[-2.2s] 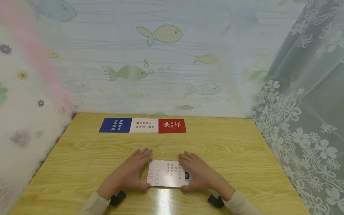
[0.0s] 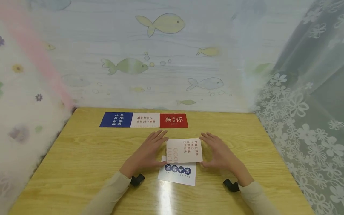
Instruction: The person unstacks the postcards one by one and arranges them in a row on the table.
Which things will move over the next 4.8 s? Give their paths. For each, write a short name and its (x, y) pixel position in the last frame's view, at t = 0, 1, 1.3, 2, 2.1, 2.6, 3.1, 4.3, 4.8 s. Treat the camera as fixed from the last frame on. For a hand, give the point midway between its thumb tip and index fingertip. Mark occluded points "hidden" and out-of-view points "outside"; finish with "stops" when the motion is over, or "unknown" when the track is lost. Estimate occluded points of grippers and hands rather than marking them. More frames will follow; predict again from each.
pale pink GOOD LUCK postcard: (184, 150) (197, 132) (203, 128) (202, 124) stops
left hand: (167, 151) (183, 131) (189, 128) (190, 124) (189, 124) (189, 124) stops
right hand: (198, 151) (210, 134) (214, 129) (214, 124) (214, 125) (213, 124) stops

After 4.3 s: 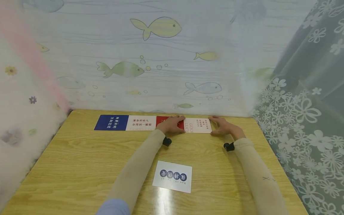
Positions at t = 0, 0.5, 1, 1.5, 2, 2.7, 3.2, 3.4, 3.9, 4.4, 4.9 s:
white postcard with blue circles: (173, 176) (173, 176) (173, 176) (173, 176) (177, 183) stops
left hand: (184, 125) (184, 124) (169, 150) (161, 179) (161, 186) stops
right hand: (208, 125) (208, 125) (195, 151) (193, 185) stops

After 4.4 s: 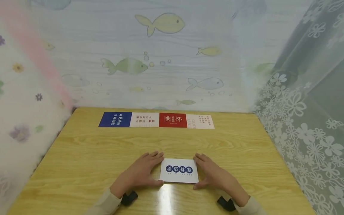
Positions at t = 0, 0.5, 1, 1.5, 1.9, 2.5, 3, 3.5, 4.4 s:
white postcard with blue circles: (179, 170) (179, 171) (179, 170) (178, 170) (178, 170) (178, 169) (178, 164) (183, 158) (206, 139)
left hand: (162, 169) (163, 169) (162, 169) (161, 168) (161, 168) (161, 166) (161, 162) (166, 157) (190, 138)
right hand: (192, 171) (192, 172) (193, 171) (193, 172) (193, 173) (191, 171) (193, 166) (198, 160) (218, 141)

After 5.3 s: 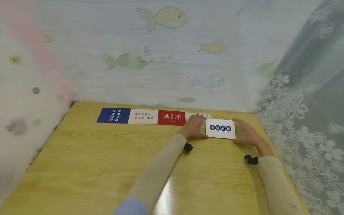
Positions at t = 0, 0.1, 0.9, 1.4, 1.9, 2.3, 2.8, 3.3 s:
white postcard with blue circles: (220, 128) (221, 128) (226, 122) stops
left hand: (206, 127) (208, 127) (213, 122) stops
right hand: (231, 130) (232, 129) (236, 124) stops

